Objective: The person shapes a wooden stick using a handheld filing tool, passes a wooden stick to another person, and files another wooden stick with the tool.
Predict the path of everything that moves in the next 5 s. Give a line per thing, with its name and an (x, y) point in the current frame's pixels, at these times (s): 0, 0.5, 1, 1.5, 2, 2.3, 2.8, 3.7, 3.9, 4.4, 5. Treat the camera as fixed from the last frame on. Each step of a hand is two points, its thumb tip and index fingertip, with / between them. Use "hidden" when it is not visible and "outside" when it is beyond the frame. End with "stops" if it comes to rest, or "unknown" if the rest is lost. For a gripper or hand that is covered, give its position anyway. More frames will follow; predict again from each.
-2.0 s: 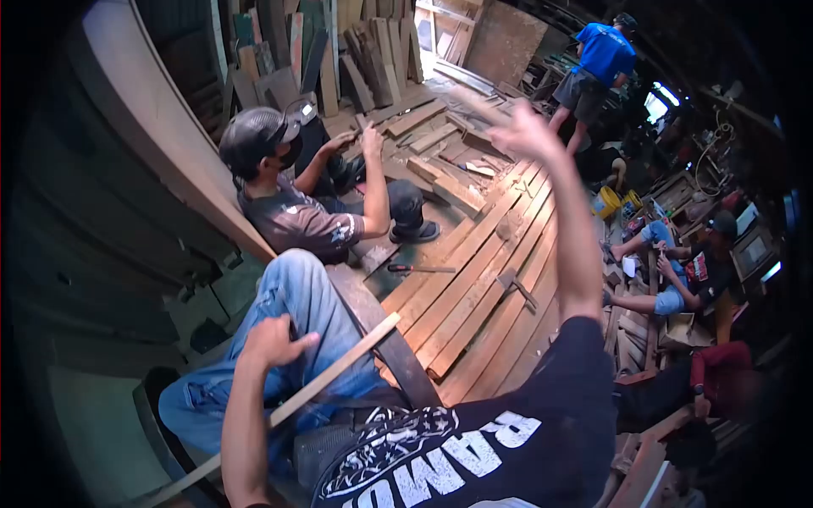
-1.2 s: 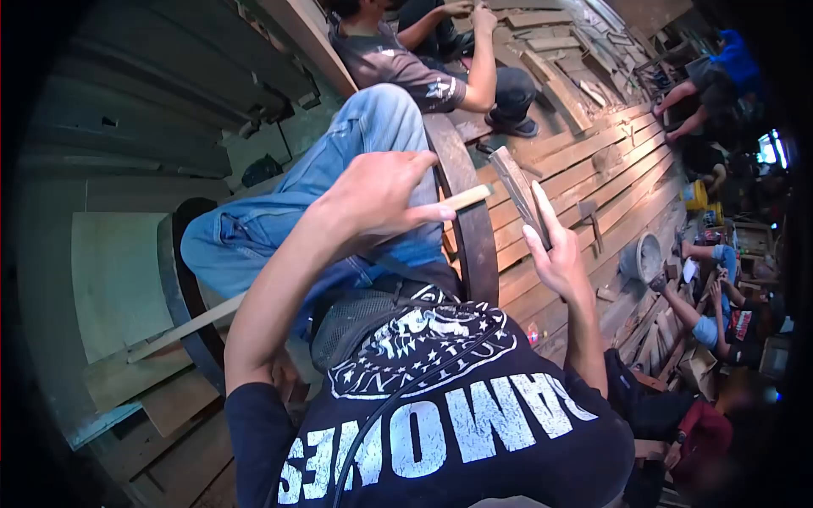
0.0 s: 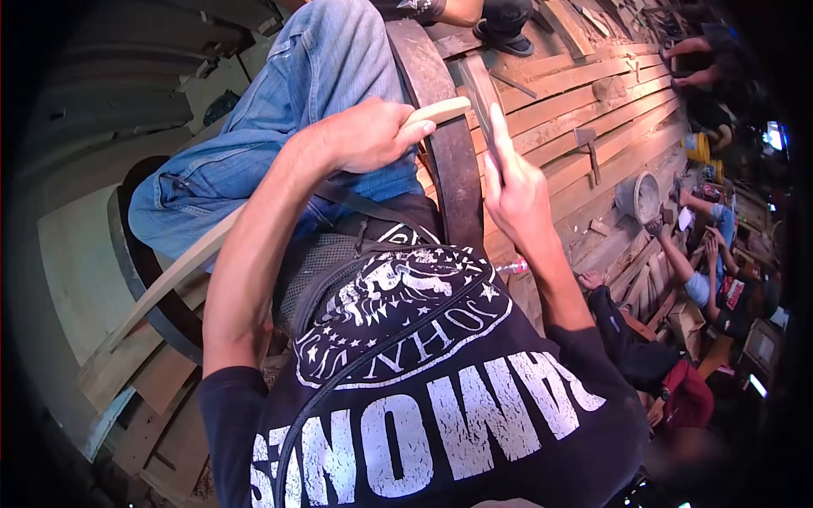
long pale wooden stick: (226, 229) (234, 223) (238, 221) (235, 222) (243, 219) (241, 221) (243, 217) (243, 219) (243, 220) (265, 218) (277, 225)
wooden sanding file block: (494, 133) (491, 129) (491, 138) (476, 109) (493, 143) (491, 144) (482, 106) (511, 129) (516, 134) (504, 134) (484, 125)
right hand: (489, 159)/(497, 108) (483, 154)/(493, 104) (484, 164)/(492, 112) (473, 138)/(478, 83) (482, 165)/(488, 109) (484, 169)/(495, 115) (475, 133)/(484, 78) (489, 202)/(482, 164) (514, 139)/(515, 99) (509, 153)/(515, 108) (489, 157)/(490, 107)

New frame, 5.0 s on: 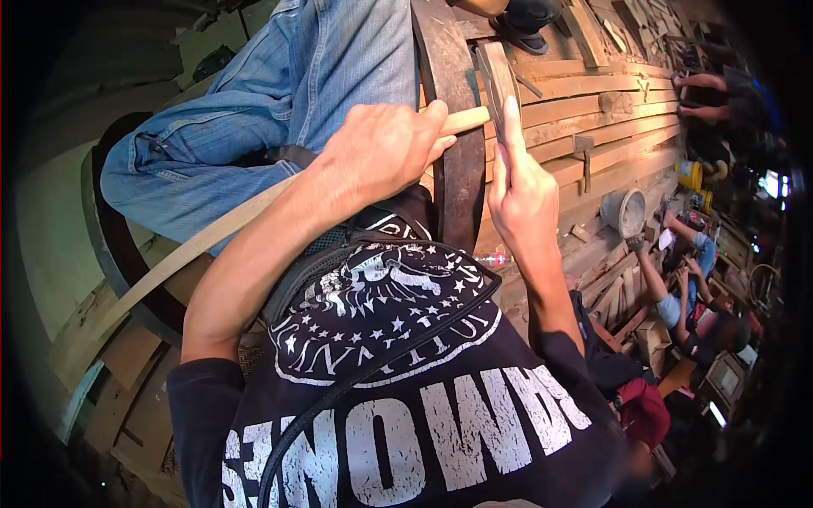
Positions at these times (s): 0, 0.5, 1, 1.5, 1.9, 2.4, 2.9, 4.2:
wooden sanding file block: (504, 127) (507, 151) (502, 130) (498, 118) (492, 112) (502, 136) (501, 143) (502, 157)
left hand: (453, 139)/(426, 124) (451, 139)/(423, 124) (447, 136)/(420, 120) (447, 138)/(424, 122) (440, 133)/(418, 115) (444, 133)/(422, 118) (441, 127)/(421, 116) (439, 129)/(419, 114)
right hand: (501, 161)/(516, 111) (504, 175)/(515, 128) (498, 166)/(509, 110) (497, 150)/(504, 92) (491, 139)/(495, 86) (496, 158)/(507, 104) (493, 166)/(508, 114) (494, 180)/(509, 129)

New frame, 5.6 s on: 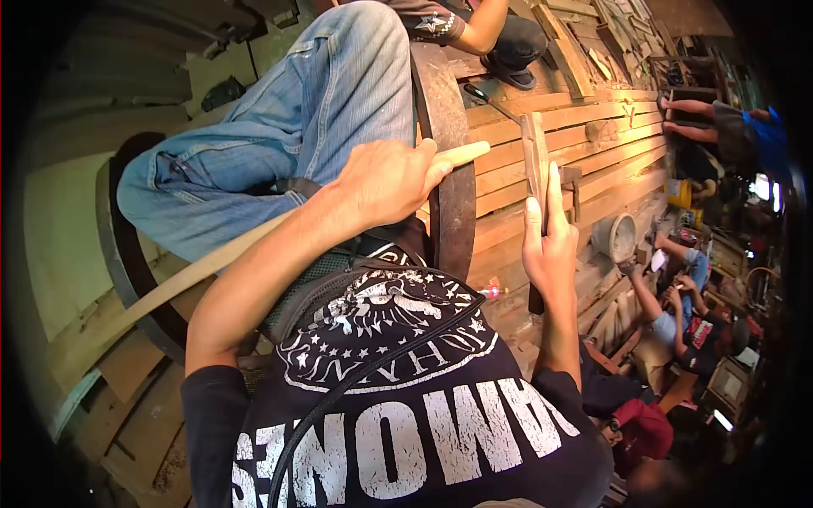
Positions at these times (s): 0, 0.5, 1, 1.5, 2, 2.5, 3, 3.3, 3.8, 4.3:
long pale wooden stick: (260, 234) (220, 259) (230, 247) (246, 237) stops
wooden sanding file block: (537, 190) (505, 194) (491, 150) (495, 190) (485, 155) (487, 169) (488, 165) (484, 157) (489, 174) (492, 169)
right hand: (534, 201)/(559, 162) (502, 217)/(513, 174) (487, 176)/(496, 125) (488, 215)/(500, 165) (483, 181)/(487, 133) (483, 205)/(493, 152) (483, 195)/(492, 143) (481, 181)/(488, 128) (483, 202)/(495, 150) (488, 200)/(497, 150)

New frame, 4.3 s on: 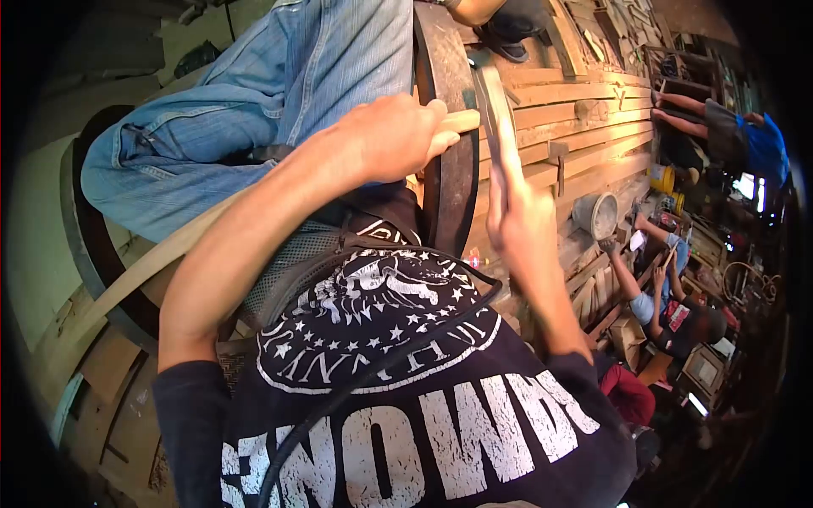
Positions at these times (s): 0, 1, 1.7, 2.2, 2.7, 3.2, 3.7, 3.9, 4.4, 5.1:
long pale wooden stick: (218, 213) (213, 212) (217, 216) (228, 207) (232, 208) (181, 232) (199, 180) (222, 161) (198, 222) (249, 185)
wooden sanding file block: (500, 142) (500, 151) (502, 170) (498, 119) (548, 179) (538, 122) (551, 170) (572, 185) (559, 175) (526, 156)
left hand: (454, 137)/(429, 121) (448, 134)/(423, 120) (451, 137)/(425, 123) (454, 132)/(427, 116) (454, 144)/(434, 120) (462, 110)/(426, 96) (527, 149)/(498, 137) (544, 157)/(513, 138) (536, 142)/(511, 118) (477, 137)/(443, 119)
right hand: (494, 175)/(509, 122) (490, 182)/(508, 124) (493, 189)/(509, 137) (494, 141)/(503, 91) (545, 191)/(567, 153) (515, 138)/(570, 100) (533, 169)/(551, 152) (552, 178)/(583, 157) (554, 175)/(564, 160) (518, 168)/(527, 153)

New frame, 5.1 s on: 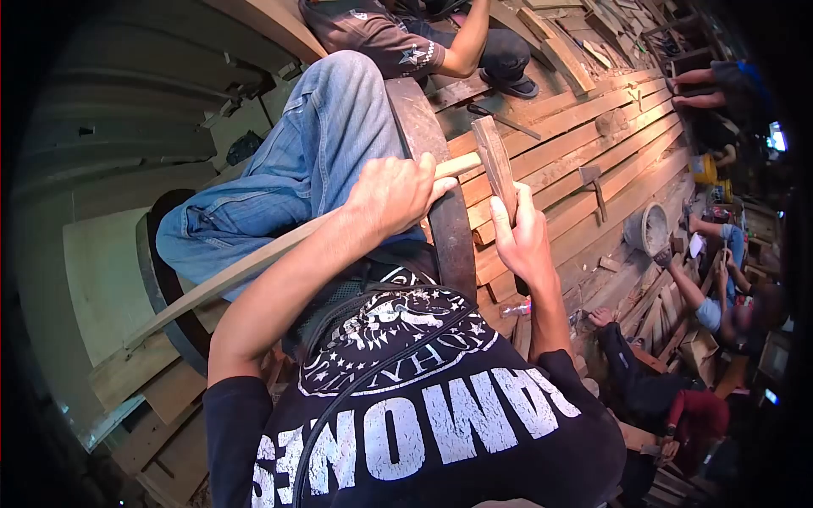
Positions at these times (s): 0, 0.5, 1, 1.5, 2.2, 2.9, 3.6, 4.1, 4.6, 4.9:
long pale wooden stick: (280, 248) (275, 254) (277, 241) (284, 247) (283, 252) (315, 234) (322, 229) (322, 228) (327, 222) (329, 222)
wooden sanding file block: (503, 188) (500, 193) (498, 200) (499, 186) (503, 200) (496, 199) (492, 166) (492, 180) (486, 194) (489, 191)
left hand: (449, 184)/(419, 177) (449, 185)/(408, 197) (450, 176)/(405, 194) (450, 182)/(410, 198) (444, 191)/(403, 206) (435, 179)/(389, 202) (435, 183)/(391, 203) (436, 178)/(390, 198) (433, 174)/(387, 196) (431, 174)/(388, 206)
right hand: (497, 201)/(504, 185) (496, 202)/(507, 210) (483, 201)/(501, 206) (488, 198)/(506, 206) (494, 207)/(501, 211) (482, 204)/(492, 200) (476, 180)/(489, 174) (474, 186)/(488, 179) (471, 192)/(482, 186) (471, 191)/(486, 179)

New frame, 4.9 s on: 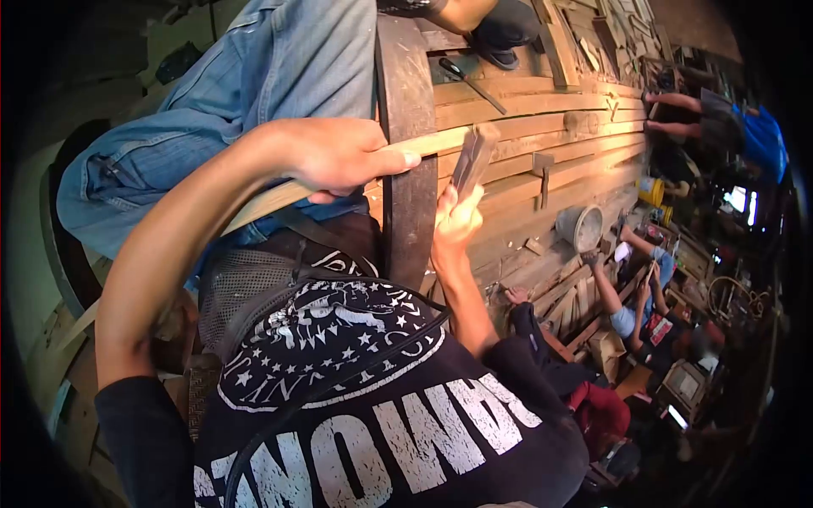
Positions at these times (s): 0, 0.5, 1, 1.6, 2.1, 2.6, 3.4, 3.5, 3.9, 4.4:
long pale wooden stick: (264, 204) (261, 204) (252, 210) (223, 233) (217, 227) (219, 226) (215, 233) (214, 232) (215, 233) (221, 227)
wooden sanding file block: (465, 184) (478, 148) (504, 195) (488, 181) (473, 206) (480, 155) (474, 190) (478, 198) (476, 192) (483, 160)
left hand: (416, 162)/(347, 190) (421, 171)/(351, 192) (417, 162)/(350, 183) (411, 181)/(373, 165) (412, 177)/(373, 160) (412, 177)/(373, 164) (412, 177)/(367, 165) (412, 178)/(369, 166) (409, 180)/(370, 165) (415, 184)/(371, 175)
right hand: (444, 178)/(465, 168) (454, 168)/(476, 160) (496, 195)/(493, 199) (482, 183)/(483, 181) (455, 212)/(475, 214) (464, 168)/(488, 175) (457, 192)/(477, 204) (458, 208)/(479, 217) (455, 200)/(477, 200) (462, 168)/(485, 178)

